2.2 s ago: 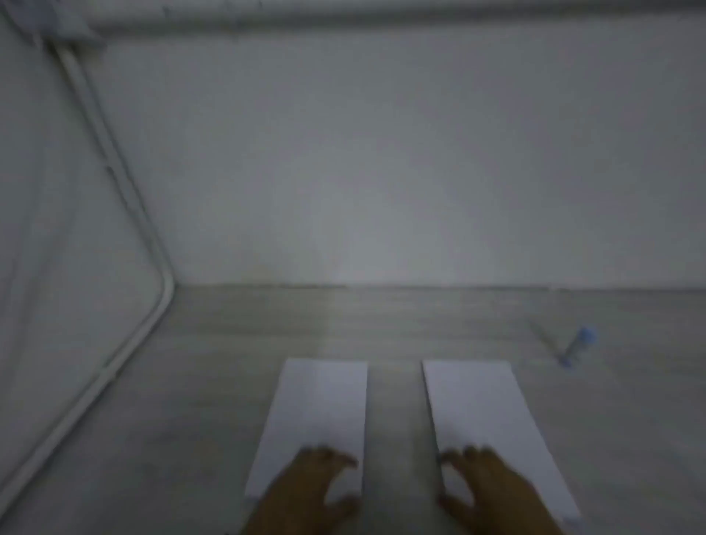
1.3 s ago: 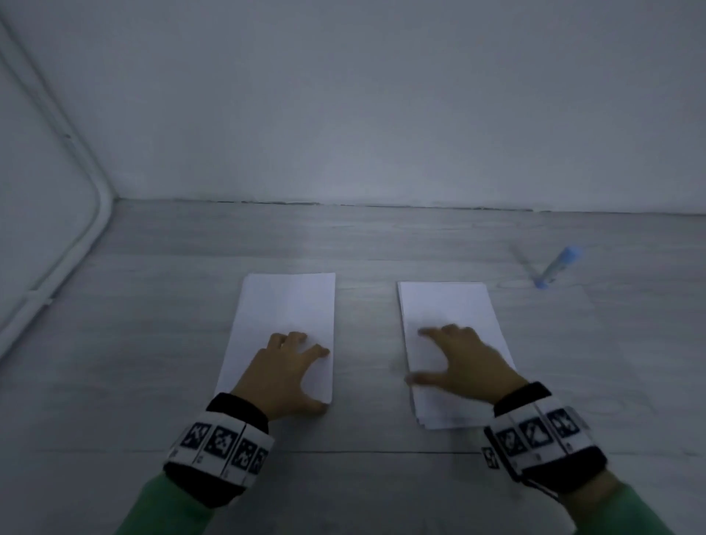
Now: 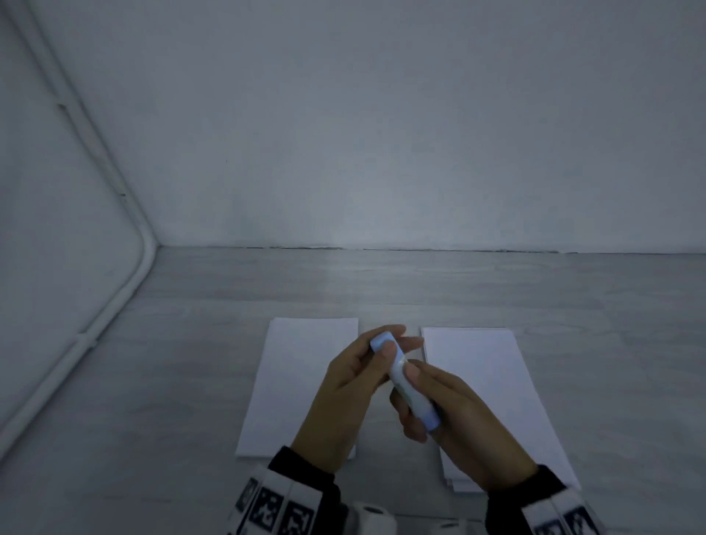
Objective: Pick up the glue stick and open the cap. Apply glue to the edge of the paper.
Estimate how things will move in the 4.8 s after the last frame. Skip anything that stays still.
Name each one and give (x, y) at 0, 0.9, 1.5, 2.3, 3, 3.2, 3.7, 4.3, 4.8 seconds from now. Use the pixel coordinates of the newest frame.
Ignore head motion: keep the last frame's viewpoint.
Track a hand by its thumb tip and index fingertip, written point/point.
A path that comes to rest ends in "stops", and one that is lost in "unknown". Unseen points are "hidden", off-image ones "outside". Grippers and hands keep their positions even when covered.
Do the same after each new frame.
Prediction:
white glue stick with blue base: (409, 388) (472, 371) (611, 363) (477, 339) (387, 344) (390, 344) (388, 342) (416, 355) (515, 366)
blue glue stick cap: (384, 343) (442, 367) (515, 373) (582, 379) stops
left hand: (388, 352)/(403, 331) (428, 356)/(443, 361) (471, 439)/(473, 399) (469, 343)/(473, 330) (387, 338)/(400, 327) (389, 335)/(405, 324) (388, 332)/(400, 318) (412, 341)/(431, 333) (463, 480)/(469, 421)
right hand: (402, 368)/(401, 401) (433, 381)/(432, 353) (592, 373)/(622, 389) (449, 352)/(469, 336) (400, 383)/(386, 367) (407, 372)/(389, 375) (410, 364)/(387, 371) (433, 361)/(397, 374) (518, 372)/(508, 384)

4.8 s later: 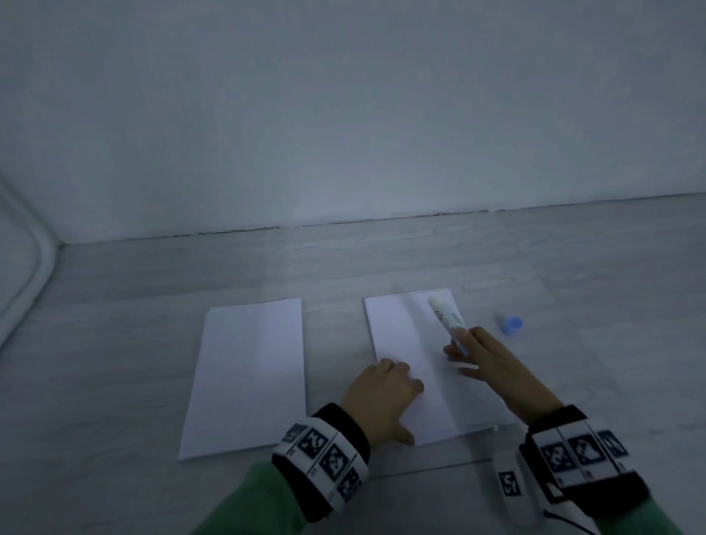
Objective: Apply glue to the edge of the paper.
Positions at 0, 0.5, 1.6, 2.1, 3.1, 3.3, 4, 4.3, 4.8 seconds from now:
white glue stick with blue base: (450, 322) (453, 323) (442, 303) (338, 351) (426, 319) (443, 310) (339, 378) (351, 401) (390, 434)
white paper sheet: (432, 364) (433, 362) (414, 392) (406, 398) (406, 392) stops
left hand: (412, 436)/(415, 380) (423, 399)/(414, 394) (353, 377)/(353, 355) (338, 421)/(339, 395) (346, 434)/(335, 405) (350, 432)/(331, 409) (317, 395)/(326, 380) (337, 406)/(331, 396) (364, 447)/(329, 403)
right hand: (455, 327)/(447, 340) (459, 328)/(451, 342) (441, 306)/(437, 296) (328, 357)/(342, 353) (420, 321)/(430, 320) (437, 313)/(448, 312) (331, 385)/(340, 378) (342, 412)/(351, 402) (384, 443)/(388, 437)

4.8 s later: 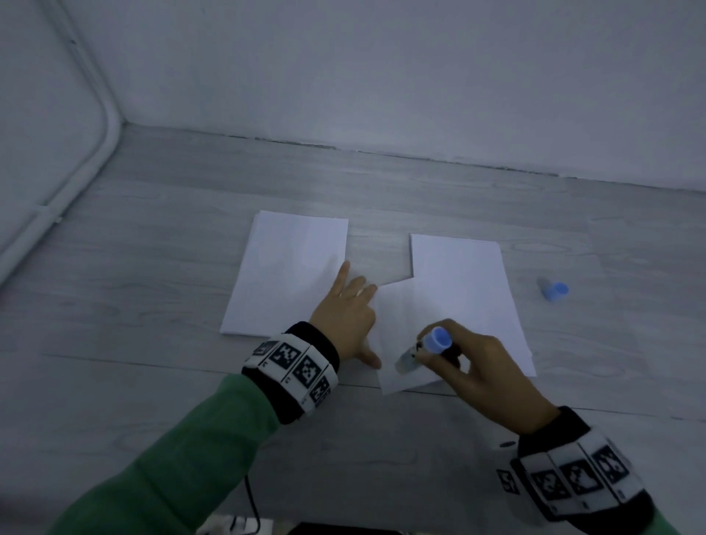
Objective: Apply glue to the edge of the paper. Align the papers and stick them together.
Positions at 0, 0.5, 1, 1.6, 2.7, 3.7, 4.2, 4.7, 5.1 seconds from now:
white glue stick with blue base: (425, 349) (486, 347) (563, 309) (504, 266) (615, 299) (587, 303) stops
white paper sheet: (290, 272) (290, 272) (290, 272) (290, 272) (290, 272) (290, 272) (290, 272) (302, 242) (406, 251)
left hand: (386, 363)/(359, 321) (384, 362)/(354, 317) (381, 357)/(355, 312) (474, 334)/(484, 307) (480, 335)/(483, 307) (435, 309)/(445, 286) (316, 344)/(326, 299) (305, 242)/(305, 237) (334, 197)/(338, 188)
right hand: (418, 354)/(420, 353) (477, 355)/(481, 352) (552, 310)/(562, 316) (494, 272)/(499, 271) (593, 305)/(599, 292) (486, 325)/(469, 311) (418, 336)/(391, 306) (408, 325)/(407, 269) (473, 256)/(454, 253)

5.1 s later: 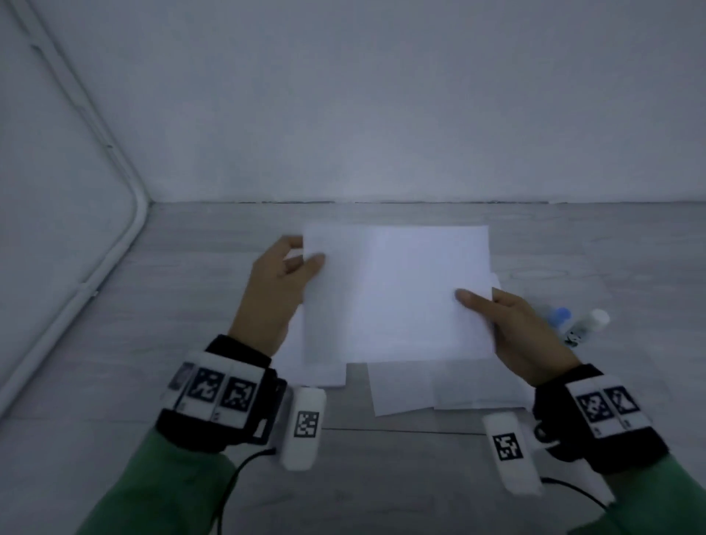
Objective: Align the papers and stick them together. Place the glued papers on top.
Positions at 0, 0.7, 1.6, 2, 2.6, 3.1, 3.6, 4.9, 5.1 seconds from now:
white paper sheet: (397, 293) (439, 346) (438, 354) (435, 356) (435, 358) (435, 358) (435, 357) (370, 231) (370, 235)
left hand: (324, 254)/(327, 246) (372, 335)/(365, 338) (371, 345)/(360, 346) (387, 341)/(360, 319) (404, 405)/(396, 322) (412, 318)/(402, 292) (378, 317)/(371, 313) (327, 227)/(314, 205) (328, 233)/(315, 215)
right hand: (457, 294)/(442, 291) (505, 335)/(510, 339) (497, 344)/(508, 349) (477, 340)/(488, 304) (458, 385)/(455, 312) (463, 384)/(467, 309) (464, 384)/(467, 310) (417, 229)/(413, 218) (419, 229)/(415, 220)

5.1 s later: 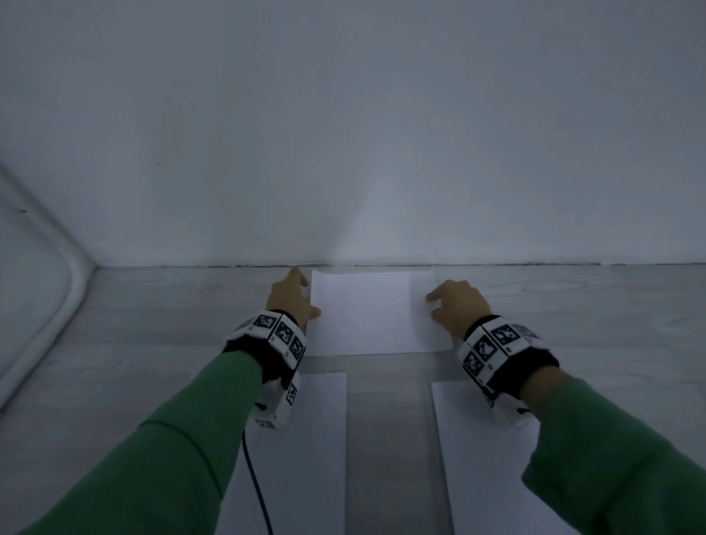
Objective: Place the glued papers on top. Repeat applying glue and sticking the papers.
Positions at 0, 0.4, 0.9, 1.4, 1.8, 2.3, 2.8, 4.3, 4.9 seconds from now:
white glue stick with blue base: outside outside outside outside outside outside outside (476, 400) (434, 473)
white paper sheet: (496, 469) (496, 469) (496, 469) (496, 469) outside (503, 516) (494, 526) (478, 504) (478, 504)
left hand: (320, 313)/(303, 286) (390, 377)/(385, 345) outside outside/(467, 528) outside/(459, 481) (414, 485)/(423, 471) (394, 481)/(397, 440) outside/(393, 521) outside/(402, 525)
right hand: (439, 306)/(431, 290) (444, 381)/(447, 331) outside/(495, 500) outside/(498, 506) outside/(499, 504) (696, 528)/outside (665, 490)/(693, 516) (468, 408)/(482, 406) (425, 486)/(435, 475)

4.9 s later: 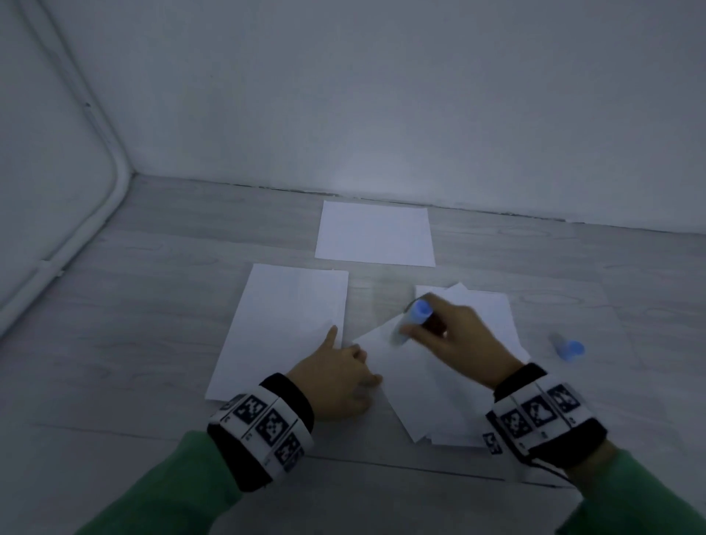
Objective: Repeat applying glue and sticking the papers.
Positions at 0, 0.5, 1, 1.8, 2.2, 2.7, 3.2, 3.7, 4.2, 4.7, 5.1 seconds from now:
white glue stick with blue base: (411, 322) (396, 355) (434, 410) (508, 357) (549, 321) (482, 279) (506, 307) (562, 335) (621, 353) (587, 368) (582, 374)
left hand: (370, 396)/(381, 372) (367, 400)/(378, 373) (395, 407)/(362, 386) (405, 415)/(365, 380) (412, 401)/(364, 385) (477, 360)/(481, 328) (479, 365)/(477, 334) (479, 363)/(476, 334) (471, 348)/(473, 323) (442, 369)/(443, 327) (453, 401)/(467, 377)
right hand: (404, 327)/(412, 324) (388, 361)/(396, 353) (425, 410)/(433, 408) (505, 362)/(507, 360) (538, 325)/(545, 326) (476, 284)/(481, 280) (496, 312)/(503, 310) (549, 338)/(556, 338) (608, 358)/(603, 346) (566, 368)/(590, 364) (598, 366)/(705, 341)

